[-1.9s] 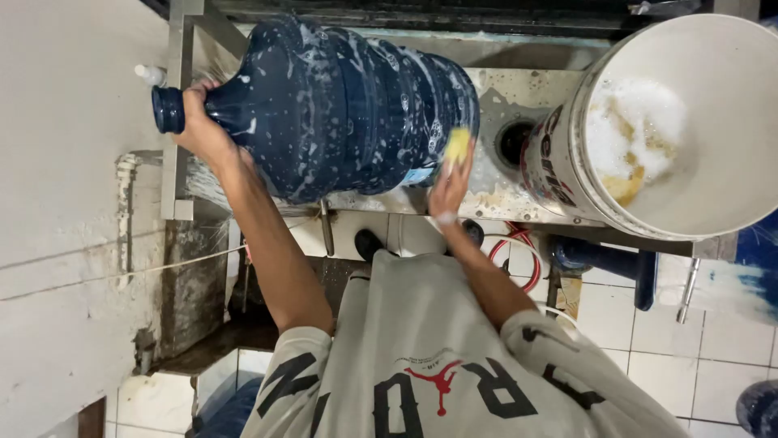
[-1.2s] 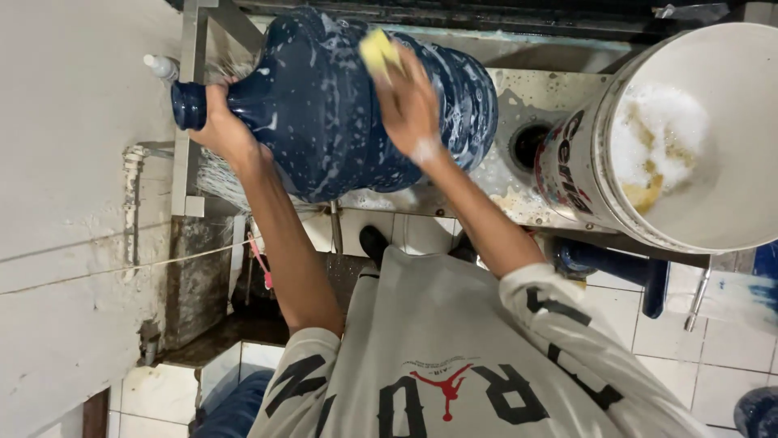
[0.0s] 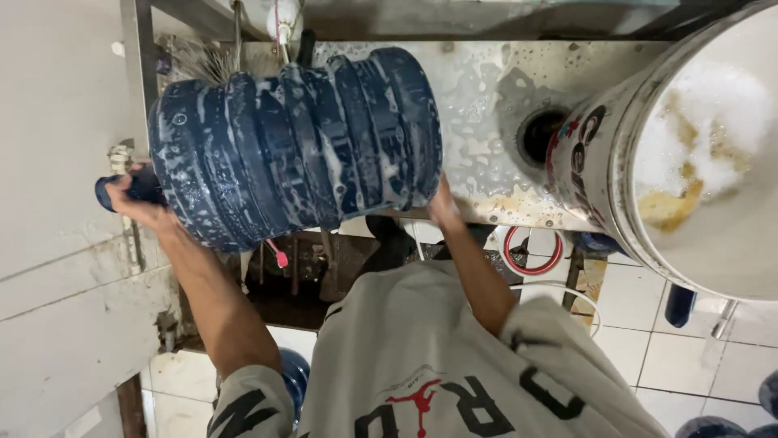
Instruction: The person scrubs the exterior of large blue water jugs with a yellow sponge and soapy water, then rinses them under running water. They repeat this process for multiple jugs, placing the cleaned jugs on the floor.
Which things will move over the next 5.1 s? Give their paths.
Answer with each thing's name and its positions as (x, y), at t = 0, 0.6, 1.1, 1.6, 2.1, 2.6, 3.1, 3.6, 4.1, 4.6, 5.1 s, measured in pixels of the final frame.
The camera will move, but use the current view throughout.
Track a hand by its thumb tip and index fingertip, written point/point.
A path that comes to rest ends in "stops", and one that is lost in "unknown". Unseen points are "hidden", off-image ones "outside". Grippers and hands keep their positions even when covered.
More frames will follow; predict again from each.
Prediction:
large blue water jug: (289, 148) (299, 145) (312, 138) (423, 188) (474, 321) (570, 437) outside outside outside outside outside
yellow sponge: (444, 92) (472, 161) (494, 181) (719, 148) (688, 179) (688, 179) hidden hidden hidden hidden hidden
left hand: (121, 178)/(128, 177) (115, 143)/(123, 140) (120, 120)/(124, 125) (369, 152)/(337, 124) (463, 318)/(451, 283) outside outside outside outside outside outside
right hand: (438, 166)/(426, 157) (473, 179)/(459, 166) (494, 194)/(487, 181) (737, 174)/(760, 140) (530, 311)/(557, 291) outside/(532, 418) outside outside outside outside outside

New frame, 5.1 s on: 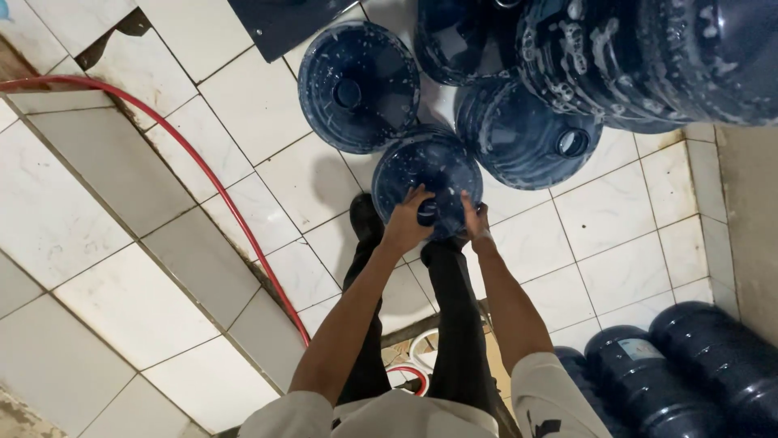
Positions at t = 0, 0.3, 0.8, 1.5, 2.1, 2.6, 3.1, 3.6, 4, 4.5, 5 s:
large blue water jug: (427, 186) (434, 187) (433, 182) (439, 180) (447, 192) (447, 192) hidden hidden hidden hidden hidden
large blue water jug: (360, 88) (360, 88) (369, 79) (386, 78) (386, 78) (386, 78) hidden hidden hidden hidden hidden
left hand: (433, 228)/(433, 193) (387, 149)/(343, 123) (380, 83)/(358, 64) (355, 172)/(315, 143) (368, 268)/(361, 238) outside outside outside outside outside outside
right hand: (465, 192)/(479, 201) (473, 198)/(489, 202) (426, 197)/(436, 188) (426, 193)/(441, 189) (534, 343)/(533, 330) outside outside outside outside outside outside

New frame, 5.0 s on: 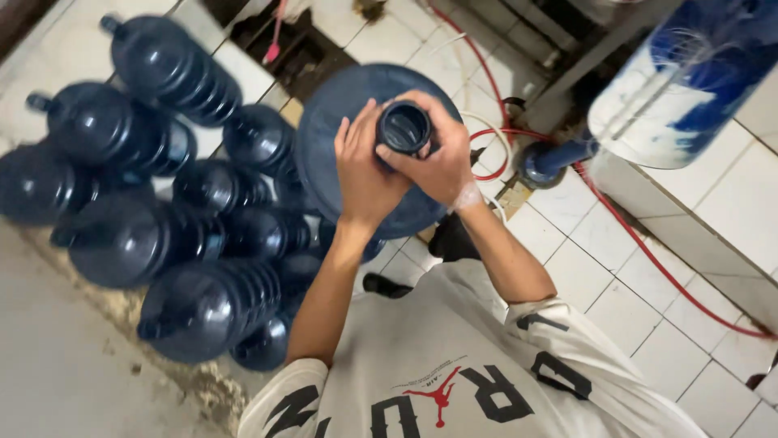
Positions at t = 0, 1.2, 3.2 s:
large blue water jug with label: (379, 152) outside outside
left hand: (417, 150)/(385, 106) outside outside
right hand: (380, 150)/(398, 100) outside outside

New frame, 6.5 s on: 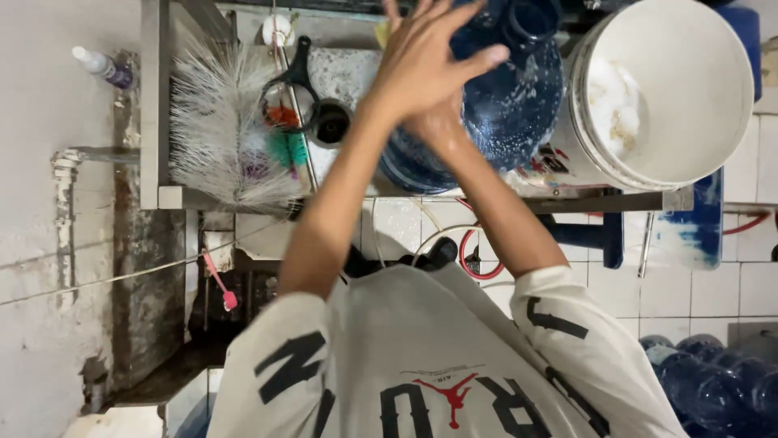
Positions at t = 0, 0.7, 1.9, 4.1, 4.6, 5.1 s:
yellow sponge: (384, 33) hidden (540, 30) (507, 17) (405, 119) (397, 121)
large blue water jug with label: (480, 97) (463, 87) (467, 89) (396, 126) (391, 123) (385, 124)
left hand: (476, 50)/outside (444, 112)/(404, 70) (425, 116)/(395, 82) (264, 152)/(259, 149) (259, 150)/(257, 144) (253, 159)/(254, 152)
right hand: (398, 84)/(398, 50) (537, 26)/(530, 19) (528, 53)/(535, 25) (522, 34)/(514, 21) (400, 135)/(399, 103) (399, 134)/(398, 107)

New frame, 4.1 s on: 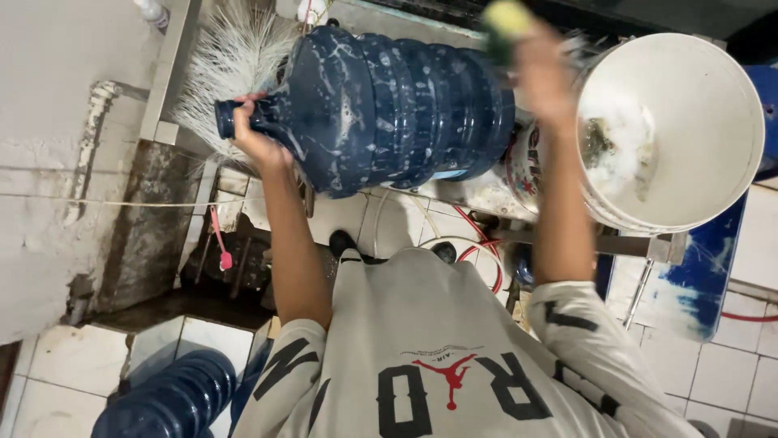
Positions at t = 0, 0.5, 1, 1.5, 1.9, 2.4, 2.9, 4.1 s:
yellow sponge: (506, 27) (380, 100) (375, 102) (423, 89) (439, 137) (468, 127) (478, 136) (461, 155)
left hand: (250, 107)/(246, 102) (247, 104)/(246, 98) (241, 112)/(243, 105) (241, 120)/(237, 117) (238, 123)/(235, 115) (236, 117)/(237, 110) (236, 122)/(236, 116) (236, 87)/(233, 84)
right hand: (517, 46)/(513, 33) (373, 114)/(378, 84) (374, 114)/(380, 89) (421, 99)/(430, 75) (433, 136)/(442, 113) (459, 125)/(474, 107) (472, 137)/(484, 121) (455, 153)/(463, 135)

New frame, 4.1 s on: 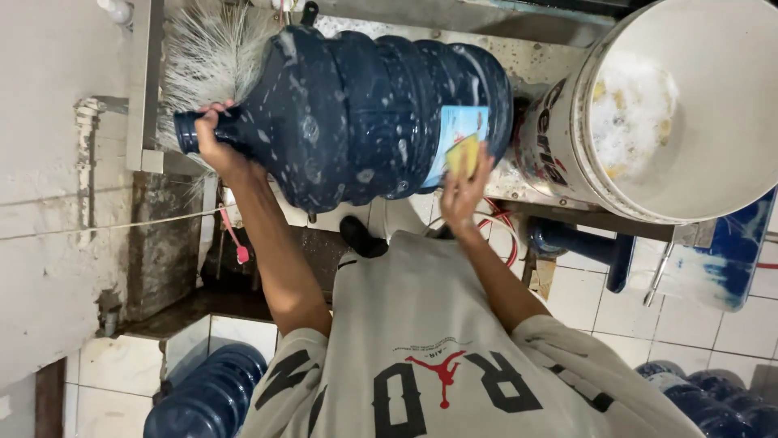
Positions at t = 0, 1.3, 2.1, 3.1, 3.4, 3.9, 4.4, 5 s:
yellow sponge: (462, 156) (273, 35) (507, 86) (341, 69) (310, 82) (362, 76) (406, 39) (443, 77)
large blue water jug with label: (365, 118) (360, 110) (356, 105) (351, 107) (352, 100) (347, 101) (349, 105) (347, 124)
left hand: (211, 112)/(209, 109) (210, 115)/(219, 114) (195, 108)/(207, 110) (197, 100)/(204, 101) (201, 88)/(203, 92) (199, 97)/(205, 103) (197, 111)/(204, 117) (200, 143)/(207, 141)
right hand: (455, 155)/(462, 133) (294, 51)/(293, 46) (509, 93)/(506, 90) (352, 108)/(347, 79) (324, 107)/(307, 83) (364, 112)/(362, 88) (410, 73)/(411, 50) (443, 101)/(448, 80)

